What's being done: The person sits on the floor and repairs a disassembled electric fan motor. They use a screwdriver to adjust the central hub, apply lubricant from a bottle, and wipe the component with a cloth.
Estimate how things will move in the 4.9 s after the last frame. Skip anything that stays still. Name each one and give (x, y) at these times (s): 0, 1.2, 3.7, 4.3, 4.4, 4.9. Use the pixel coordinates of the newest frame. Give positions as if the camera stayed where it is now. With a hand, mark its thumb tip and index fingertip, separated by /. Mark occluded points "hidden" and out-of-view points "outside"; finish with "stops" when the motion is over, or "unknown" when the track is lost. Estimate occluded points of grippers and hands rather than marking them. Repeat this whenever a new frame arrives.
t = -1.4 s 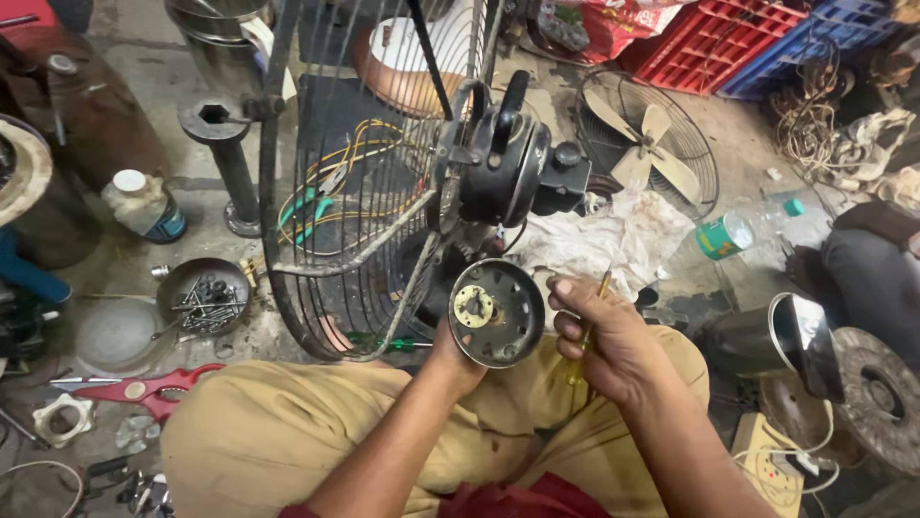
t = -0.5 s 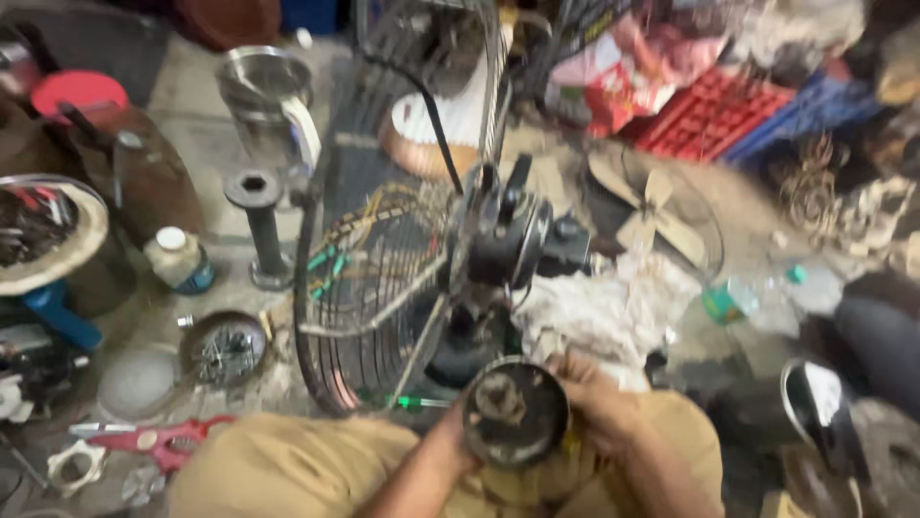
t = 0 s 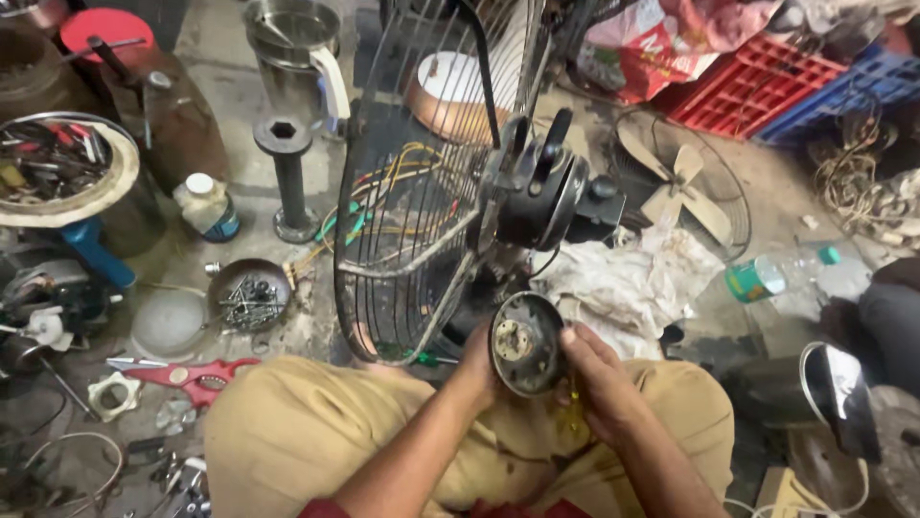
round black motor end cover: (528, 344) (652, 376) hidden (551, 353) (541, 351) (508, 349)
small round metal retainer plate: (512, 340) (638, 365) hidden (530, 347) (520, 346) (490, 344)
left hand: (512, 306)/(532, 309) (469, 179)/(475, 171) (165, 355)/(163, 347) (372, 393)/(384, 373) (445, 371)/(464, 360) (469, 323)/(514, 335)
right hand: (569, 335)/(553, 334) (672, 360)/(657, 368) unknown

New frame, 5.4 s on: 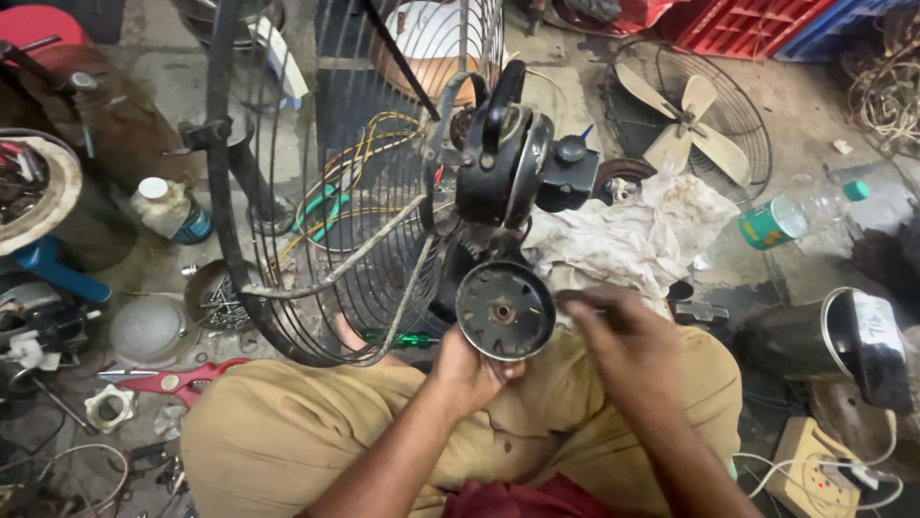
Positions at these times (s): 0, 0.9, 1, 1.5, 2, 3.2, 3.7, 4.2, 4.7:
round black motor end cover: (505, 311) (522, 336) (527, 338) (516, 362) (549, 319) (569, 308) stops
white lubricant bottle with blue nozzle: (582, 141) (582, 141) (582, 141) (575, 146) (730, 260) (652, 304) (657, 308) (639, 311) (646, 300)
small round metal retainer plate: hidden hidden hidden hidden (507, 387) (529, 382) stops
left hand: (484, 308)/(513, 312) (495, 321)/(511, 338) (495, 319)/(513, 335) (484, 342)/(506, 356) (525, 305)/(548, 320) (543, 288)/(563, 317) (551, 294)/(564, 311) stops
right hand: (564, 321)/(570, 306) (598, 276)/(615, 257) (588, 205)/(619, 170) (546, 155)/(571, 141) (718, 299)/(726, 255) (679, 321)/(697, 281) (683, 326)/(702, 283) (663, 331)/(681, 286) (670, 316)/(691, 275)

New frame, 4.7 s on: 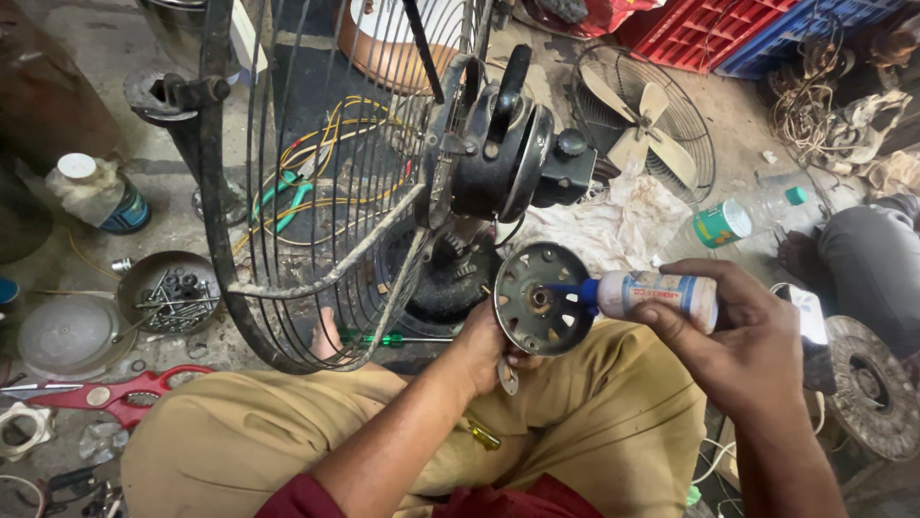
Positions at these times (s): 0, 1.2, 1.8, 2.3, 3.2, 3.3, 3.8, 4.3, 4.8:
white lubricant bottle with blue nozzle: (647, 298) (634, 296) (620, 292) (640, 291) (640, 291) (644, 289) (638, 276) (638, 295) (635, 278)
right hand: (645, 311)/(664, 272) (633, 311)/(653, 267) (599, 312)/(626, 266) (619, 307)/(641, 266) (620, 306)/(641, 267) (623, 303)/(643, 265) (615, 291)/(635, 255) (614, 313)/(635, 272) (614, 292)/(633, 258)

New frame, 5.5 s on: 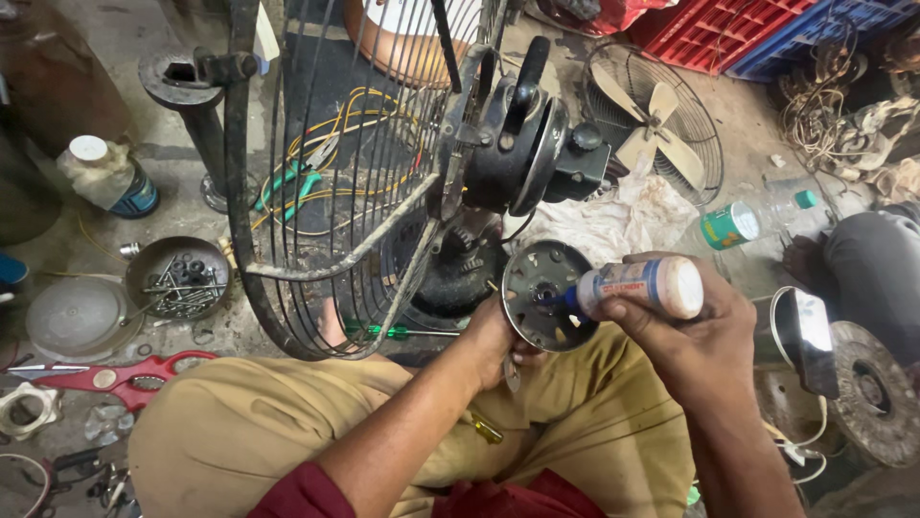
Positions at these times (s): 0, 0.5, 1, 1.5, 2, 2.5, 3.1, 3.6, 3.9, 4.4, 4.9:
round black motor end cover: (551, 295) (550, 297) (498, 301) (466, 322) (498, 324) (507, 304) (538, 314) (538, 315) (536, 312) (539, 332) (522, 330)
white lubricant bottle with blue nozzle: (635, 289) (655, 278) (685, 266) (690, 286) (696, 309) (702, 334) stops
small round metal retainer plate: (510, 374) (510, 376) (475, 386) (445, 395) (470, 396) (485, 378) (541, 313) (542, 311) (535, 307) (532, 329) (517, 324)
left hand: (532, 290)/(537, 308) (531, 291)/(534, 312) (471, 288)/(504, 300) (451, 308)/(478, 316) (482, 306)/(517, 318) (482, 294)/(514, 308) (520, 294)/(543, 295) (524, 292)/(554, 299) (520, 292)/(542, 302) (535, 335)/(525, 290) (511, 315)/(507, 285)
right hand: (614, 305)/(630, 272) (640, 291)/(657, 260) (681, 252)/(670, 256) (655, 338)/(689, 327) (668, 334)/(686, 319) (521, 409)/(523, 375) (567, 312)/(565, 307) (539, 338)/(555, 289) (539, 334)/(554, 290) (536, 307)/(507, 284) (523, 291)/(514, 283)

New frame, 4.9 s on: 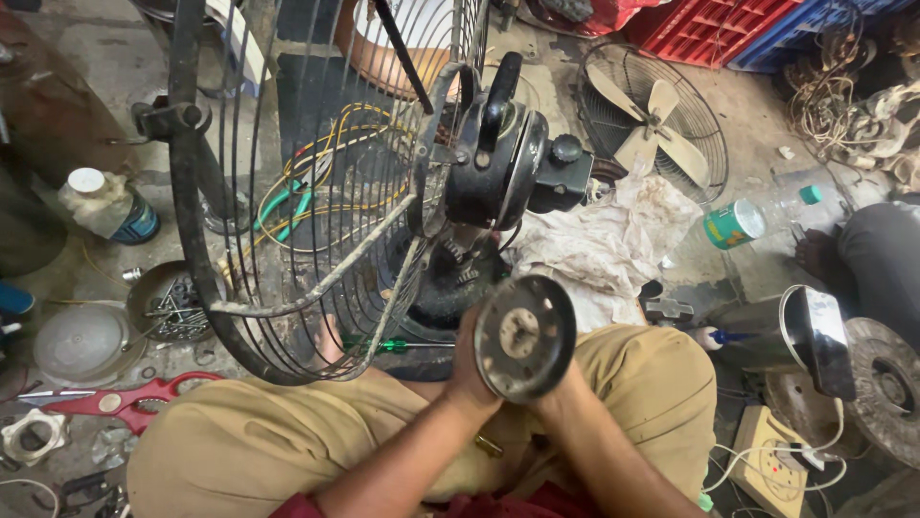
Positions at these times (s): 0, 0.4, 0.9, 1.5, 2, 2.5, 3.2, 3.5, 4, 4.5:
round black motor end cover: (525, 338) (499, 307) (500, 304) (515, 315) (515, 318) (515, 318) (507, 310) (512, 310) (515, 308) (523, 313)
small round metal retainer plate: (519, 332) (496, 305) (496, 303) (510, 313) (510, 315) (510, 315) (503, 309) (506, 309) (511, 307) (515, 311)
left hand: (512, 324)/(507, 294) (473, 283)/(502, 273) (473, 288)/(503, 275) (490, 292)/(524, 286) (488, 292)/(523, 286) (490, 291)/(523, 286) (485, 278)/(518, 271) (487, 282)/(518, 275) (488, 281)/(517, 273) (495, 287)/(523, 282)
right hand: (525, 298)/(515, 290) (635, 286)/(610, 296) (569, 320)/(569, 290) (512, 348)/(530, 295) (513, 345)/(529, 300) (517, 346)/(534, 304) (637, 286)/(611, 279) (637, 275)/(622, 276) (613, 281)/(605, 269) (577, 296)/(576, 289)

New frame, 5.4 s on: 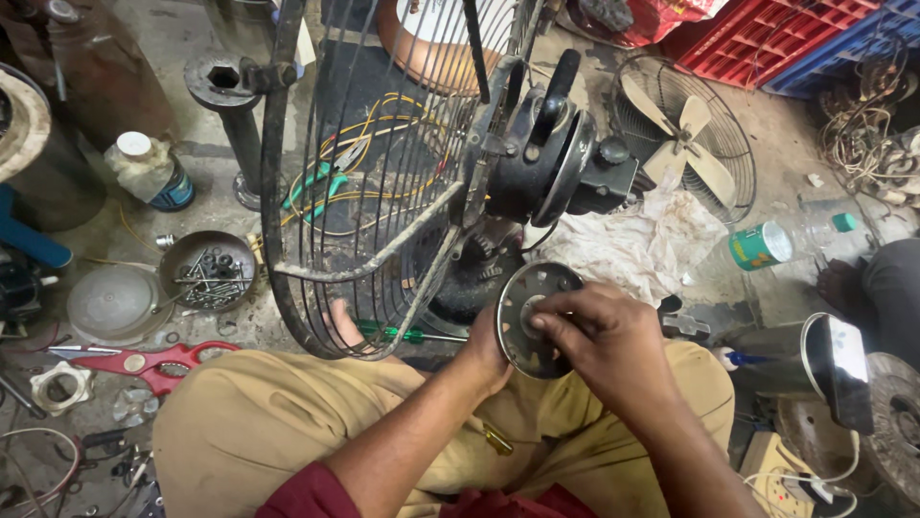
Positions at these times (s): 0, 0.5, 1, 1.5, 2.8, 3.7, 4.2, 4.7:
right hand: (543, 324)/(546, 308) (537, 316)/(538, 303) (529, 312)/(538, 297) (520, 304)/(546, 302) (529, 310)/(546, 304) stops

